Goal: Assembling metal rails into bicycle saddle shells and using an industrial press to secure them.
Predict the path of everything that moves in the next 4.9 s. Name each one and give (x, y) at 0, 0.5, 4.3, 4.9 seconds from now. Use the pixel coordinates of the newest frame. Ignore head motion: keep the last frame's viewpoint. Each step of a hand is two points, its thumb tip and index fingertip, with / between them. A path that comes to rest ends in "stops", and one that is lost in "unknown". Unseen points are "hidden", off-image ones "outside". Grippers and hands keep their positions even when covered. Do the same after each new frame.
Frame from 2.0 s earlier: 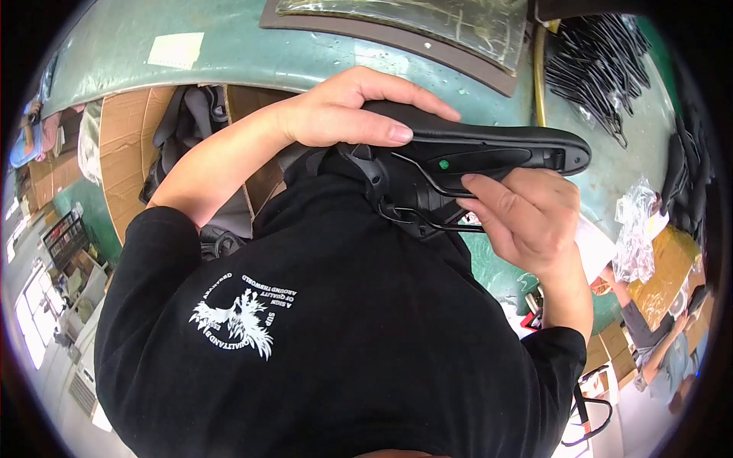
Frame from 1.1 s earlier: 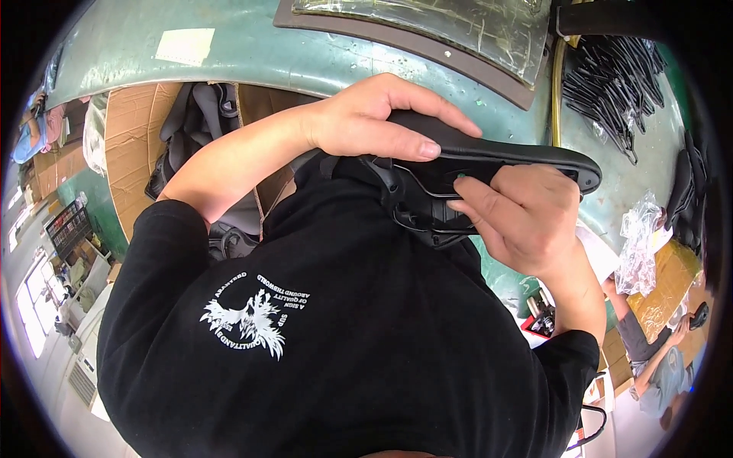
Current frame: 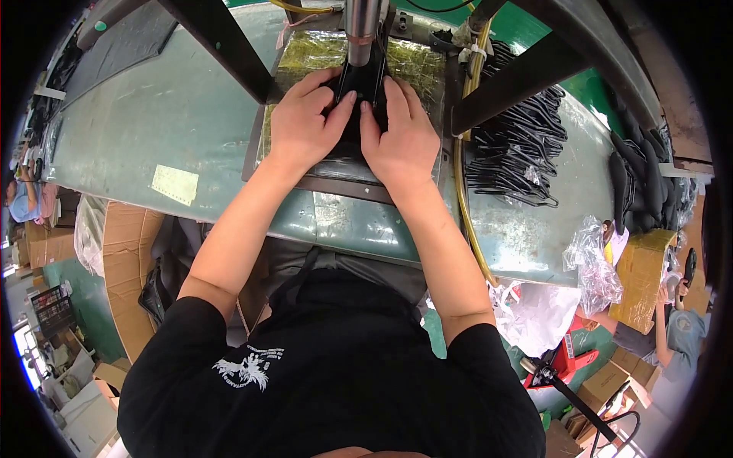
black saddle shell: hidden hidden (221, 239) (169, 258)
left hand: (347, 97)/(328, 111) (333, 116)/(313, 86) (237, 245)/(225, 247) (162, 264)/(157, 262)
right hand: (366, 106)/(389, 76) (394, 126)/(410, 96) unknown

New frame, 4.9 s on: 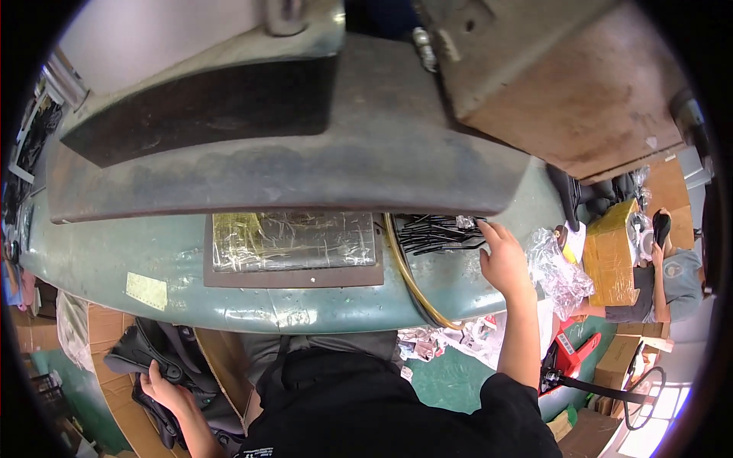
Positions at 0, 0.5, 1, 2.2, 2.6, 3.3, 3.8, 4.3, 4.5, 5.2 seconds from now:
black saddle shell: (155, 357) (225, 286) (250, 282) (326, 358) (328, 357) (302, 285) (287, 228) (286, 216) (290, 217) (511, 186)
black metal saddle rail: hidden hidden (416, 295) (333, 388) (333, 386) (304, 271) (286, 208) (284, 202) (286, 198) hidden
left hand: (149, 363)/(144, 361) (246, 313)/(246, 302) (220, 268)/(211, 235) (294, 371)/(312, 328) (300, 373)/(319, 335) (262, 304)/(274, 273) (275, 214)/(267, 220) (269, 216)/(251, 196) (267, 216)/(253, 190) (267, 324)/(278, 292)
right hand: (486, 250)/(482, 223) (467, 253)/(460, 221) (422, 323)/(427, 285) (343, 377)/(327, 374) (339, 376)/(325, 372) (313, 308)/(326, 251) (305, 228)/(307, 190) (287, 218)/(321, 175) (298, 221)/(327, 180) (514, 177)/(517, 170)

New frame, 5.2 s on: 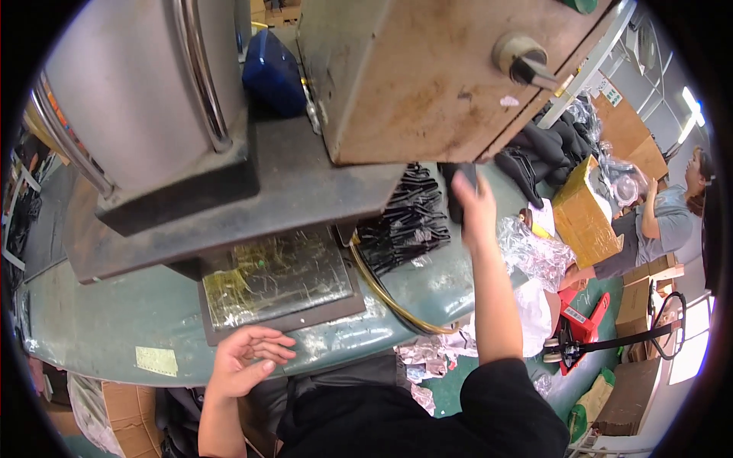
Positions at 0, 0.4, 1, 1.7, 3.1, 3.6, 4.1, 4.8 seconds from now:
black saddle shell: hidden hidden hidden (218, 358) (328, 371) (333, 386) (293, 316) (264, 267)
black metal saddle rail: hidden hidden hidden hidden (350, 388) (339, 410) (292, 303) (260, 250)
left hand: (269, 362)/(273, 333) (164, 425)/(160, 426) (228, 436)/(219, 446) (224, 393)/(210, 389) (291, 385)/(295, 362) (307, 399)/(315, 372) (260, 336)/(265, 317) (248, 263)/(243, 269)
right hand: (459, 180)/(462, 173) (436, 216)/(431, 202) (438, 235)/(431, 217) (420, 244)/(404, 212) (361, 378)/(343, 372) (349, 395)/(330, 398) (310, 336)/(317, 285) (273, 267)/(282, 230)

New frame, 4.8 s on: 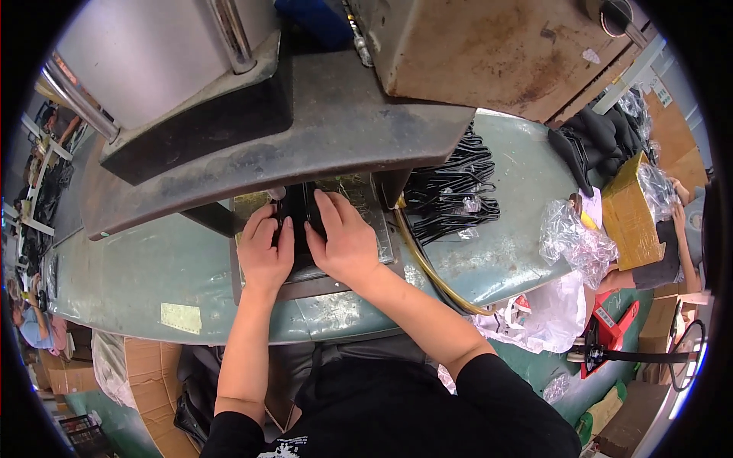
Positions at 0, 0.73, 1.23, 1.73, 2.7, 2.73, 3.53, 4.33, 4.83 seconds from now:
black saddle shell: (299, 227) (344, 302) hidden hidden hidden hidden hidden hidden hidden
black metal saddle rail: (297, 208) (342, 275) hidden hidden hidden hidden hidden hidden hidden
black saddle shell: hidden hidden hidden hidden (208, 417) (208, 417) (279, 343) (344, 336) (358, 356)
black metal saddle rail: hidden hidden hidden hidden hidden hidden (474, 256) (375, 355) (376, 380)
left hand: (283, 222)/(277, 228) (314, 288)/(321, 264) (218, 304)/(221, 284) (225, 403)/(214, 406) (248, 433)/(215, 416) (240, 429)/(206, 415) (278, 308)/(282, 252) (311, 358)/(310, 325) (323, 372)/(335, 341)
right hand: (309, 227)/(321, 189) (390, 270)/(375, 234) (497, 120)/(500, 113) (478, 180)/(470, 156) (488, 196)/(473, 169) (489, 197)/(473, 170) (471, 278)/(474, 246) (387, 341)/(373, 330) (387, 370)/(374, 362)

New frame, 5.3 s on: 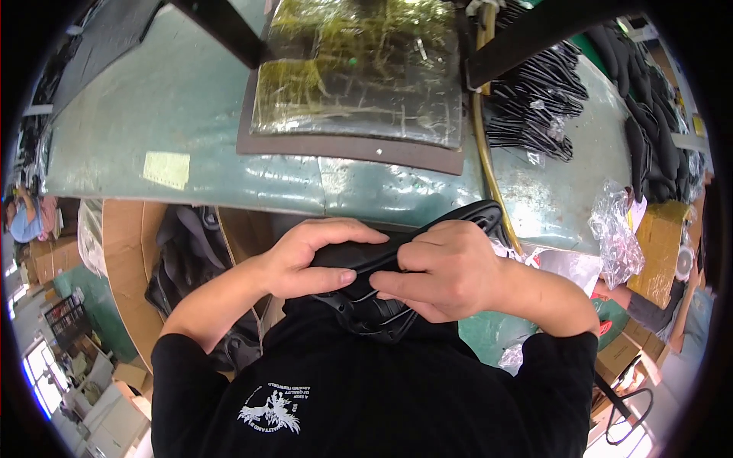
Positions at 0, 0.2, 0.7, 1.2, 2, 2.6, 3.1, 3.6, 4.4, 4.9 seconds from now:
black saddle shell: (387, 273) (374, 244) (360, 76) (362, 68) (556, 185) hidden hidden hidden hidden hidden
black metal saddle rail: (387, 307) (378, 266) (365, 50) (367, 44) (551, 154) hidden hidden hidden hidden hidden
black saddle shell with green sticker: hidden hidden hidden hidden hidden hidden hidden hidden (123, 222) (290, 145)
black metal saddle rail: hidden hidden hidden hidden hidden hidden hidden hidden (573, 156) (506, 179)
left hand: (349, 280)/(381, 239) (331, 250)/(358, 209) (349, 74)/(337, 74) (342, 69)/(324, 44) (356, 181)/(386, 144) (234, 192)/(239, 168) (257, 299)/(241, 294) (223, 298)/(221, 292) (140, 252)/(128, 261) (274, 172)/(258, 170)
right hand: (389, 294)/(384, 282) (387, 248)/(389, 223) (379, 90)/(390, 50) (364, 70)/(412, 33) (505, 170)/(521, 146) (571, 52)/(572, 46) (562, 155)/(560, 117) (567, 157)/(561, 114) (579, 187)/(584, 187) (547, 138)/(566, 127)

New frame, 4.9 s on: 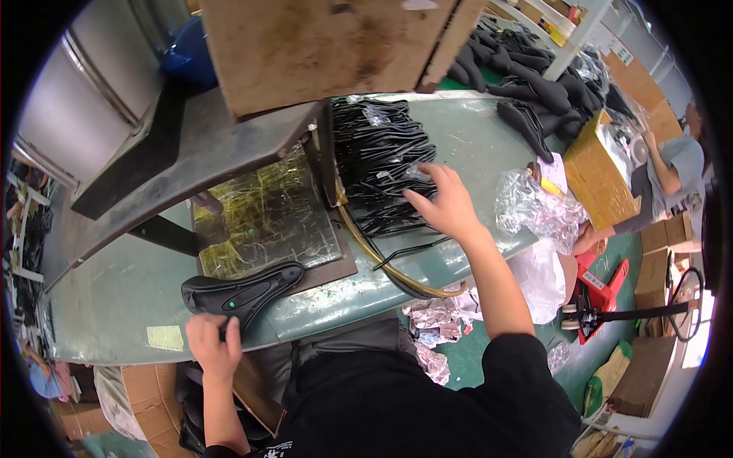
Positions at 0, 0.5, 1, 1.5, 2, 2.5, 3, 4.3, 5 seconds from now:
black saddle shell with green sticker: (235, 300) (245, 298) (246, 295) (244, 296) (233, 300) (267, 316) (298, 323) (324, 356) (270, 270)
black metal saddle rail: (410, 246) (410, 246) (410, 246) (410, 246) (410, 246) (413, 246) (390, 299) (350, 377) (274, 247)
small clear plastic scrap: (412, 173) (426, 168) (487, 155) (470, 176) hidden hidden hidden hidden hidden
left hand: (232, 321)/(221, 323) (226, 286)/(210, 269) (224, 286)/(209, 272) (222, 283)/(207, 269) (206, 285)/(196, 259) (238, 320)/(236, 309) (263, 340)/(271, 314) (302, 363)/(311, 336) (241, 278)/(246, 266)
right hand: (411, 195)/(422, 173) (433, 159)/(438, 161) (484, 151)/(487, 144) (461, 167)/(466, 168) (536, 278)/(555, 267) (437, 251)/(425, 225) (388, 332)/(377, 290) (338, 366)/(325, 358) (278, 282)/(283, 239)

